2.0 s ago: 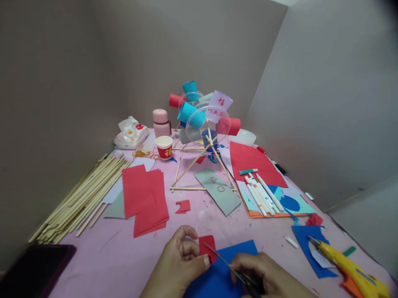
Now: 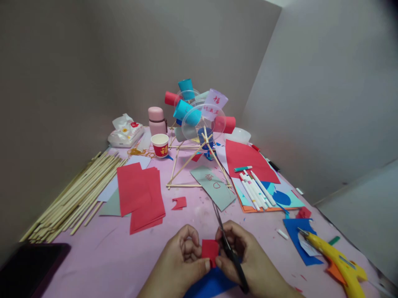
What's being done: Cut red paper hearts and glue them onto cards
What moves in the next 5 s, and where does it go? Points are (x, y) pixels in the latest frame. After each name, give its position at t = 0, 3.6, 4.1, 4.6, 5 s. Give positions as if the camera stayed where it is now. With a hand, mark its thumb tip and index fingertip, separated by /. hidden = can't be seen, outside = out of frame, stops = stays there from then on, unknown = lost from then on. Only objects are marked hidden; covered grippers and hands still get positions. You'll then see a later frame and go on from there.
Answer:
black-handled scissors: (226, 243) (210, 254) (212, 254) (214, 251) (217, 253)
small folded red paper heart piece: (210, 252) hidden (202, 232) (203, 234) (205, 237)
right hand: (217, 267)/(217, 245) (204, 282)/(200, 266) (205, 286)/(206, 268) (210, 290)/(211, 272) (214, 287)/(217, 272)

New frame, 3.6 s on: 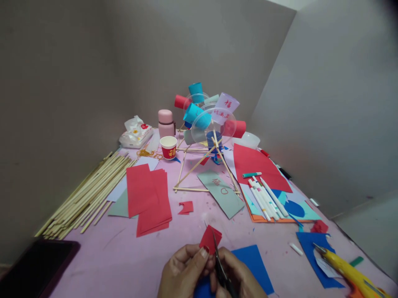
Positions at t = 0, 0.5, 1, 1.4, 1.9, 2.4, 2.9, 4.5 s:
black-handled scissors: (219, 265) (221, 264) (224, 262) (227, 264) (234, 271) (238, 276) (239, 277) (237, 275)
small folded red paper heart piece: hidden (211, 240) (212, 242) (214, 245) (216, 251) (217, 258) (217, 262) (219, 272)
right hand: (213, 295)/(207, 277) outside/(215, 280) outside/(220, 284) outside/(226, 285) outside/(232, 291) outside/(235, 297) outside/(238, 295) outside/(232, 287)

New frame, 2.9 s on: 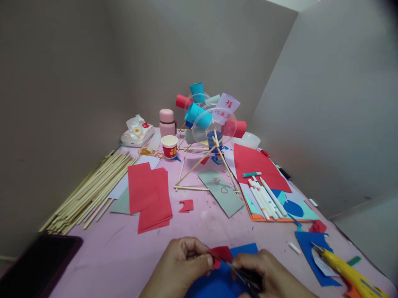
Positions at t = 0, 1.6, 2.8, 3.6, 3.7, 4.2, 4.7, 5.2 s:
black-handled scissors: (238, 273) (235, 271) (245, 227) (223, 255) (223, 255) (223, 253) (223, 253) (228, 250)
small folded red paper heart piece: (216, 258) (218, 268) (209, 247) (207, 243) stops
left hand: (217, 258)/(213, 267) (216, 275)/(215, 276) (211, 244)/(206, 250) (210, 239)/(206, 244) (210, 239)/(207, 245) (210, 240)/(207, 243) (210, 240)/(208, 245) (210, 239)/(207, 242)
right hand: outside/(236, 291) outside/(230, 283) (241, 243)/(238, 227) (211, 282)/(212, 255) (212, 284)/(212, 255) (212, 284)/(212, 254) (213, 283)/(213, 259) (218, 275)/(220, 263)

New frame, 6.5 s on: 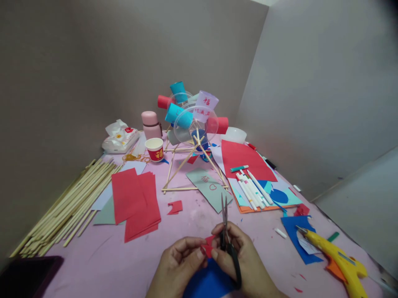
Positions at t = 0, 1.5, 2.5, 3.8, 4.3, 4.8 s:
black-handled scissors: (226, 237) (225, 240) (227, 237) (220, 259) (220, 262) (222, 263)
small folded red paper heart piece: (207, 247) (207, 247) (209, 247) (207, 254) (207, 257) (208, 258)
left hand: (206, 247)/(206, 248) (209, 250)/(207, 262) (211, 252)/(208, 256) (207, 253)/(208, 255) (207, 254)/(206, 258) (208, 253)/(208, 261)
right hand: (209, 255)/(212, 237) (201, 256)/(211, 241) (205, 254)/(214, 239) (216, 293)/(211, 266) (218, 291)/(215, 268) (220, 290)/(218, 270)

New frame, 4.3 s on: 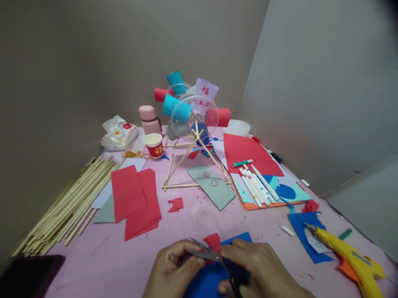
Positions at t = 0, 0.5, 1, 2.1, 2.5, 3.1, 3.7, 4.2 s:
black-handled scissors: (222, 261) (224, 262) (223, 255) (234, 237) (213, 254) stops
small folded red paper heart piece: (208, 258) (208, 259) (206, 255) (194, 239) (194, 242) (196, 243) stops
left hand: (207, 256)/(207, 260) (208, 254)/(209, 262) (206, 251)/(205, 255) (197, 236)/(192, 239) (198, 240)/(193, 241) (197, 241)/(194, 243) (198, 239)/(196, 242) (200, 242)/(195, 244)
right hand: (220, 292)/(216, 267) (222, 290)/(220, 269) (219, 293)/(216, 266) (228, 253)/(224, 231) (209, 286)/(206, 256) (207, 283)/(205, 258) (209, 283)/(207, 259) (210, 278)/(207, 257)

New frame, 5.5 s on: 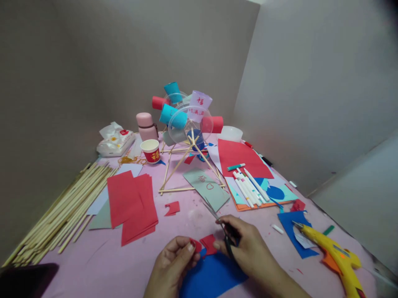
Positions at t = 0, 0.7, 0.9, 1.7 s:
black-handled scissors: (225, 229) (241, 218) stops
small folded red paper heart piece: (197, 246) (194, 242) (197, 245) (205, 249)
left hand: (198, 243)/(193, 247) (196, 237)/(191, 242) (199, 242)/(194, 245) (203, 247)/(204, 257)
right hand: (217, 244)/(216, 227) (254, 227)/(240, 215) (236, 226)/(232, 231) (208, 246)/(210, 258)

